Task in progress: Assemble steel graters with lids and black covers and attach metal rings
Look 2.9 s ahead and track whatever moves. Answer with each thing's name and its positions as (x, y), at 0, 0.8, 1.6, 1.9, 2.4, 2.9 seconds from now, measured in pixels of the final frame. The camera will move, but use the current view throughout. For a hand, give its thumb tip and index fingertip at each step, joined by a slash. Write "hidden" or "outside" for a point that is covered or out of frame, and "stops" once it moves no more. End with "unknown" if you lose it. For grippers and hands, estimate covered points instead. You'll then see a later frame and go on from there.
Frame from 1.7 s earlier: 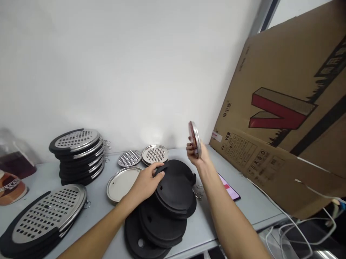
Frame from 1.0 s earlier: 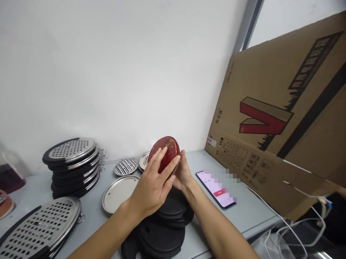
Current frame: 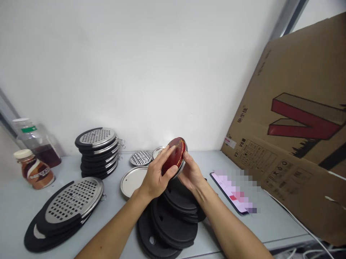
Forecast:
round steel lid: (174, 158) (148, 149) (141, 184) stops
whitish perforated grater disc: hidden (150, 149) (143, 181) (144, 181) (144, 181) (141, 182)
rimmed steel grater disc: (180, 161) (175, 156) (167, 152) (165, 155) stops
left hand: (176, 166)/(176, 147) (134, 141)/(150, 139) (133, 175)/(135, 170) (146, 183)/(144, 170) (140, 177)/(140, 165) (134, 169)/(135, 169)
right hand: (183, 152)/(177, 141) (191, 143)/(175, 147) (173, 148)/(175, 144) (176, 151)/(178, 147) (184, 153)/(184, 150) (184, 153)/(184, 151)

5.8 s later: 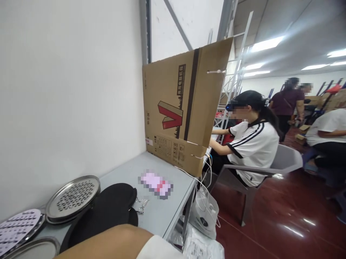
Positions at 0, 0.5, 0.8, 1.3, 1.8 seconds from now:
black round cover: hidden hidden hidden (121, 192) (94, 214)
round steel lid: hidden hidden hidden (173, 170) (54, 210)
rimmed steel grater disc: hidden hidden (167, 150) (173, 168) (87, 190)

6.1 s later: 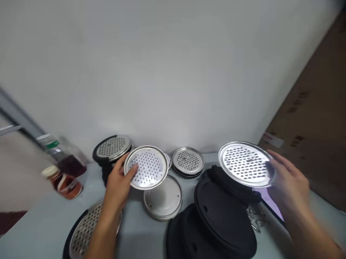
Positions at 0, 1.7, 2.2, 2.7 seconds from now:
round steel lid: (146, 168) hidden hidden (164, 197)
whitish perforated grater disc: (146, 168) hidden hidden (152, 144)
rimmed steel grater disc: (247, 164) hidden hidden (191, 161)

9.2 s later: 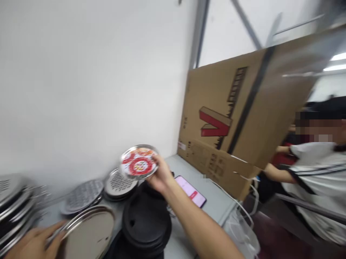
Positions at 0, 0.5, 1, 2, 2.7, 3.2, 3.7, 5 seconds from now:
black round cover: (161, 175) (161, 175) (161, 175) (161, 175) (161, 175) (160, 178) (91, 215) (96, 244)
rimmed steel grater disc: (139, 162) hidden hidden (123, 183) stops

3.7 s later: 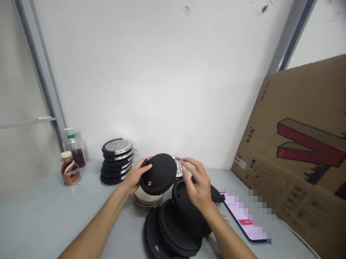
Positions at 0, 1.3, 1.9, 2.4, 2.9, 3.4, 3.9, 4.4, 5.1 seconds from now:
black round cover: (159, 173) (164, 186) (156, 226) (158, 231) (154, 233) (163, 217) (161, 223) (167, 220) (161, 226)
small metal ring clip: hidden hidden (170, 187) (171, 193) (167, 194) (170, 185) (173, 186) stops
left hand: (154, 165)/(156, 159) (165, 177)/(169, 170) (165, 191)/(171, 183) (166, 199)/(173, 191) (164, 200)/(171, 193) (166, 191)/(170, 186) (167, 195)/(170, 186) (170, 190)/(173, 182) (168, 194)/(174, 182)
right hand: (180, 175)/(177, 165) (184, 176)/(180, 171) (178, 191)/(169, 182) (180, 196)/(174, 189) (176, 194)/(170, 191) (176, 187)/(176, 189) (176, 187)/(177, 188) (180, 184)/(178, 185) (181, 192)/(174, 185)

